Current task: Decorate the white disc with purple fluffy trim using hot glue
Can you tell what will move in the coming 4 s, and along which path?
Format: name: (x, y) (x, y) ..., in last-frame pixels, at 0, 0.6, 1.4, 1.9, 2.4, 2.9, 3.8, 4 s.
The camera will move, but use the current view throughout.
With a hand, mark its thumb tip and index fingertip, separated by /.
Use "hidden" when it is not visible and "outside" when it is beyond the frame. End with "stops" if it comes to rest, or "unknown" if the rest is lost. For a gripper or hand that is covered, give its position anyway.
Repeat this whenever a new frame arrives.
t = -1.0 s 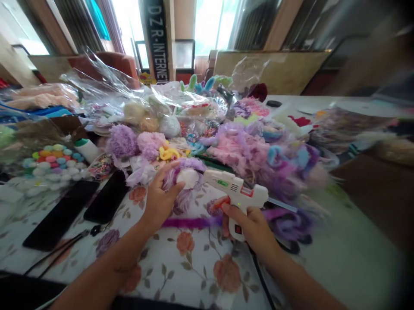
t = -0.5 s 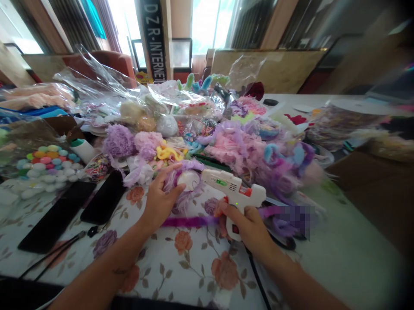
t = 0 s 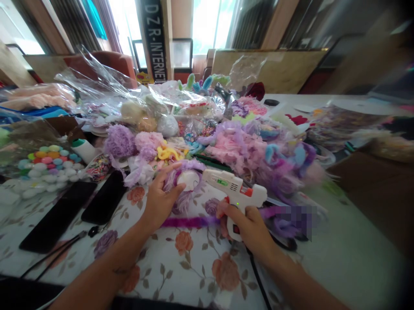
white disc with lilac fluff: (188, 181) (187, 179) (186, 178) (186, 179) (186, 179) (187, 180) (182, 175) (181, 174)
left hand: (184, 183)/(180, 165) (183, 181)/(177, 164) (182, 180)/(175, 162) (182, 181)/(176, 162) (182, 181)/(177, 163) (183, 182)/(178, 164) (179, 176)/(169, 159) (178, 175)/(167, 159)
right hand: (219, 202)/(219, 218) (219, 201)/(220, 218) (219, 202)/(219, 216) (218, 201)/(217, 210) (218, 202)/(219, 218) (218, 202)/(219, 218) (216, 201)/(213, 206) (218, 200)/(215, 203)

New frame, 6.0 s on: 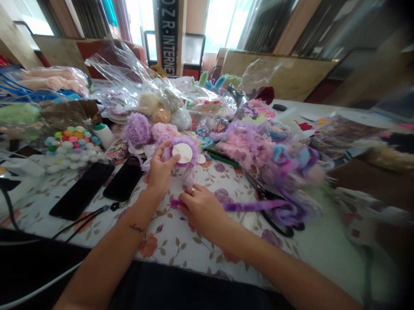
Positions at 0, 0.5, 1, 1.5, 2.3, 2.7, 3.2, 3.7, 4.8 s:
white disc with lilac fluff: (182, 153) (187, 158) (206, 178) (209, 189) (211, 198) (209, 202) (209, 204) (209, 204) (213, 205)
purple fluffy trim strip: (246, 207) (227, 205) (245, 208) (260, 211) (286, 205) (285, 205) (285, 203) (286, 203) (291, 201)
left hand: (181, 155)/(171, 141) (187, 159)/(178, 144) (204, 177)/(203, 159) (208, 187)/(211, 170) (209, 196)/(217, 179) (207, 199)/(217, 182) (207, 201)/(217, 184) (207, 201)/(217, 184) (210, 203)/(220, 185)
right hand: (182, 203)/(184, 209) (214, 184)/(216, 191) unknown

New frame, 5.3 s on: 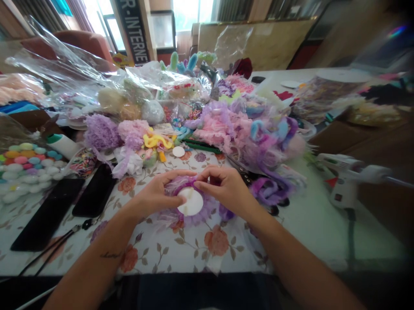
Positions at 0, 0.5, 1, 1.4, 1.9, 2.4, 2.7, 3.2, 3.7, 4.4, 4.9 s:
white disc with lilac fluff: (190, 201) (189, 196) (189, 192) (190, 191) (190, 191) (192, 195) (193, 198) (188, 191) (188, 191) (189, 188) (188, 185)
left hand: (187, 199)/(195, 175) (187, 195)/(191, 169) (187, 190)/(189, 165) (188, 189)/(187, 164) (189, 189)/(188, 164) (190, 194)/(192, 166) (190, 196)/(195, 170) (186, 190)/(193, 172) (188, 188)/(191, 172) (189, 186)/(189, 168) (188, 183)/(186, 165)
right hand: (195, 183)/(196, 185) (202, 182)/(200, 184) (200, 180)/(201, 184) (198, 177)/(200, 182) (198, 172)/(199, 179) (196, 176)/(195, 178) (195, 177)/(197, 180) (201, 181)/(201, 181) (203, 179)/(202, 184) (201, 178)/(201, 182) (199, 173)/(200, 178)

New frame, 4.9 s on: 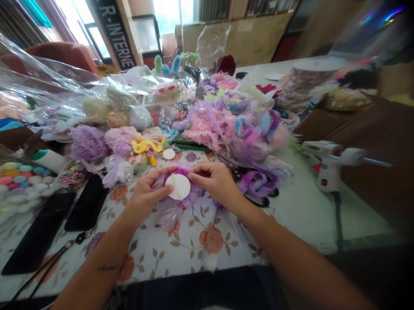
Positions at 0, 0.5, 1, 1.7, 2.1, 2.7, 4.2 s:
white disc with lilac fluff: (178, 187) (177, 183) (177, 183) (176, 181) (176, 180) (171, 172) (174, 193)
purple fluffy trim strip: (247, 180) (247, 179) (248, 180) (246, 181) (243, 183) (238, 180) (230, 181)
left hand: (177, 185)/(175, 167) (175, 181)/(172, 164) (175, 181)/(171, 164) (175, 180)/(170, 163) (175, 179)/(169, 162) (168, 174)/(159, 157) (173, 181)/(169, 179)
right hand: (188, 174)/(189, 178) (190, 173)/(190, 176) (194, 173)/(195, 179) (191, 174)/(192, 180) (189, 173)/(188, 178) (178, 178)/(184, 169) (181, 195)/(186, 187)

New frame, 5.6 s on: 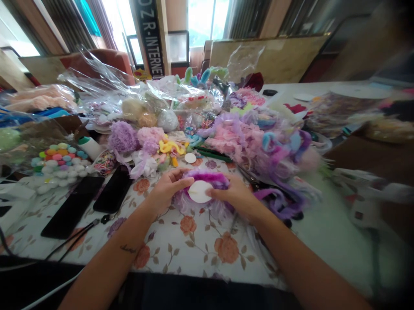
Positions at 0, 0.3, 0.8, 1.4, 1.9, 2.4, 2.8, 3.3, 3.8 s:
white disc with lilac fluff: (201, 191) (200, 190) (201, 186) (193, 181) (194, 183) (195, 183) (199, 187) (198, 189) (194, 178)
left hand: (194, 178)/(194, 172) (194, 177)/(192, 179) (196, 179)/(191, 163) (194, 182)/(195, 169) (197, 184)/(200, 174) (198, 184)/(200, 174) (201, 188)/(201, 175) (202, 189)/(202, 175) (198, 182)/(191, 161)
right hand: (205, 190)/(201, 180) (205, 190)/(202, 178) (205, 186)/(202, 175) (210, 180)/(212, 175) (205, 182)/(205, 176) (207, 179)/(206, 183) (215, 176)/(210, 175) (210, 179)/(209, 182) (202, 190)/(198, 183)

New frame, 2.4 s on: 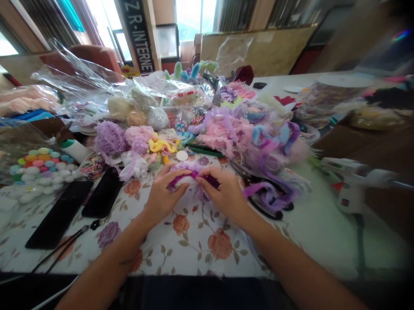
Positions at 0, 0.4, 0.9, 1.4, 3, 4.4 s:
white hot glue gun: (353, 180) (353, 180) (353, 180) (353, 180) hidden (235, 197)
purple fluffy trim strip: (249, 190) (252, 189) (255, 188) (244, 191) (222, 208) (206, 211)
left hand: (189, 182)/(190, 172) (192, 186)/(192, 173) (193, 187)/(192, 173) (188, 180)/(180, 159) (187, 182)/(186, 174) (180, 180)/(188, 177)
right hand: (197, 177)/(197, 180) (205, 173)/(200, 172) (200, 176)/(200, 179) (192, 188)/(187, 182) unknown

